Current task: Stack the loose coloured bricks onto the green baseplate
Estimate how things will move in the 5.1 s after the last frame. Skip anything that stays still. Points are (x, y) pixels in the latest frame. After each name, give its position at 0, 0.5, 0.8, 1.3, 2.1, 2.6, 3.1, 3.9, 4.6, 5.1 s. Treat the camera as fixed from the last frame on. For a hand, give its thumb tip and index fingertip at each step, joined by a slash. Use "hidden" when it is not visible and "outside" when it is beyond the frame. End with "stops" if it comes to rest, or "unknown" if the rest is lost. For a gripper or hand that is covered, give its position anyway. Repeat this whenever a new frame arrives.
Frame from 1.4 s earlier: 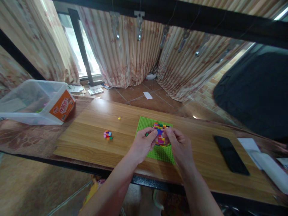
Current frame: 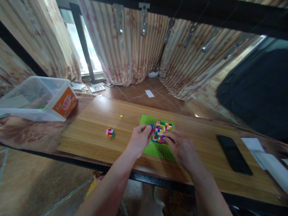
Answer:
right hand: (163, 138)/(161, 140) (163, 136)/(161, 138) (167, 135)/(167, 135) (165, 137)/(163, 136) (164, 137)/(163, 137) (165, 135)/(165, 136) (165, 135)/(165, 134) (165, 135)/(162, 135) stops

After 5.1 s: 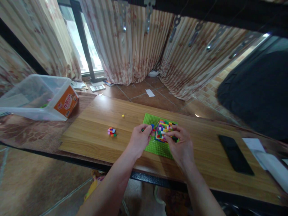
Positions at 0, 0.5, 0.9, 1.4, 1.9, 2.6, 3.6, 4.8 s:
handful of small coloured bricks: (143, 130) (143, 129) (145, 129) (145, 130) (146, 130) (151, 132) (145, 129) (145, 130)
small blue brick: (153, 127) (153, 127) (155, 126) (155, 127) (155, 127) (162, 129) (154, 128) (155, 129)
left hand: (153, 126)/(152, 132) (154, 126)/(153, 132) (155, 127)/(154, 132) (154, 127)/(154, 131) (156, 127)/(154, 132) (164, 128)/(161, 133) (156, 125)/(153, 132) (156, 127)/(154, 133)
right hand: (166, 134)/(165, 136) (172, 134)/(171, 132) (168, 131)/(169, 129) (167, 132)/(170, 128) (169, 132)/(170, 128) (164, 133)/(161, 132) (172, 133)/(168, 134) (180, 139)/(178, 141)

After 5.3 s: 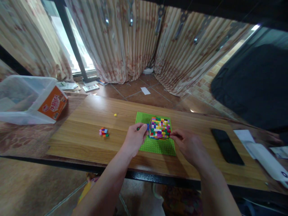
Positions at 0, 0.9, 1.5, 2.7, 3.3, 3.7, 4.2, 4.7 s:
handful of small coloured bricks: (139, 128) (140, 130) (149, 134) (151, 137) (152, 138) (152, 138) (142, 133) (143, 132)
small blue brick: (148, 127) (150, 128) (159, 130) (164, 134) (165, 134) hidden hidden hidden
left hand: (148, 125)/(147, 131) (150, 127)/(149, 132) (163, 131)/(161, 135) (162, 136)/(165, 139) (162, 136)/(166, 139) (162, 136)/(166, 142) (144, 123)/(150, 124) (139, 120)/(147, 117)
right hand: (171, 136)/(170, 138) (171, 133)/(171, 133) (160, 133)/(158, 132) (168, 134)/(163, 134) (169, 128)/(171, 127) (164, 129)/(166, 128) (166, 128)/(166, 129) (160, 132)/(157, 130)

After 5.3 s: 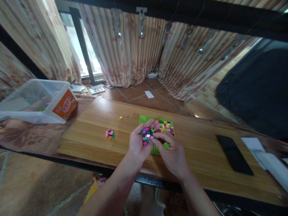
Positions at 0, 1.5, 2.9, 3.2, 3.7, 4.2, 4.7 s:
handful of small coloured bricks: (147, 135) (144, 137) (147, 140) (151, 141) (146, 137) (149, 140) (148, 139)
small pink brick: (152, 137) (163, 132) (161, 134) (157, 132) stops
left hand: (146, 124)/(153, 121) (150, 129)/(147, 133) (153, 132)/(153, 135) (158, 134)/(158, 138) (150, 130)/(152, 134) (153, 132)/(157, 134) (150, 130)/(155, 133)
right hand: (153, 139)/(151, 138) (165, 133)/(163, 133) (163, 135)/(160, 134) (160, 135)/(156, 132) (162, 134)/(159, 133) (160, 133)/(158, 133) (163, 136)/(157, 134)

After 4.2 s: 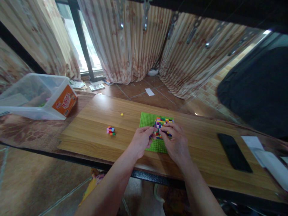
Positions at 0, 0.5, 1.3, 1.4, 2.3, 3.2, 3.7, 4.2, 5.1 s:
handful of small coloured bricks: (150, 137) (149, 136) (142, 131) (143, 131) (145, 131) (151, 137) hidden hidden (144, 130)
left hand: (154, 129)/(158, 132) (152, 127)/(156, 130) (142, 120)/(149, 120) (142, 119)/(149, 120) (145, 123)/(151, 121) (154, 129)/(156, 132) (156, 130)/(157, 139) (157, 130)/(157, 140) (142, 120)/(149, 120)
right hand: (161, 131)/(159, 131) (164, 133)/(159, 131) (168, 135)/(158, 132) (167, 133)/(160, 130) (150, 135)/(146, 136) (159, 132)/(155, 130) (160, 131)/(157, 130) (165, 133)/(156, 131) (165, 133)/(159, 129)

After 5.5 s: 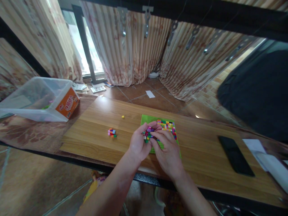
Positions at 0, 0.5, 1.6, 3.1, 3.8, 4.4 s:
handful of small coloured bricks: (148, 134) (148, 135) (154, 141) (147, 135) (147, 135) (154, 141)
small green brick: hidden (153, 137) (163, 134) (167, 137) (168, 136) hidden
small lilac brick: hidden hidden (160, 133) (151, 128) (152, 129) (161, 135)
left hand: (147, 124)/(155, 123) (147, 124)/(154, 124) (165, 131)/(161, 139) (153, 125)/(153, 131) (154, 126)/(154, 132) (163, 132)/(162, 139)
right hand: (153, 139)/(149, 134) (154, 139)/(154, 139) (164, 135)/(161, 135) (168, 136)/(168, 136) (167, 136)/(169, 138) (173, 134)/(170, 131)

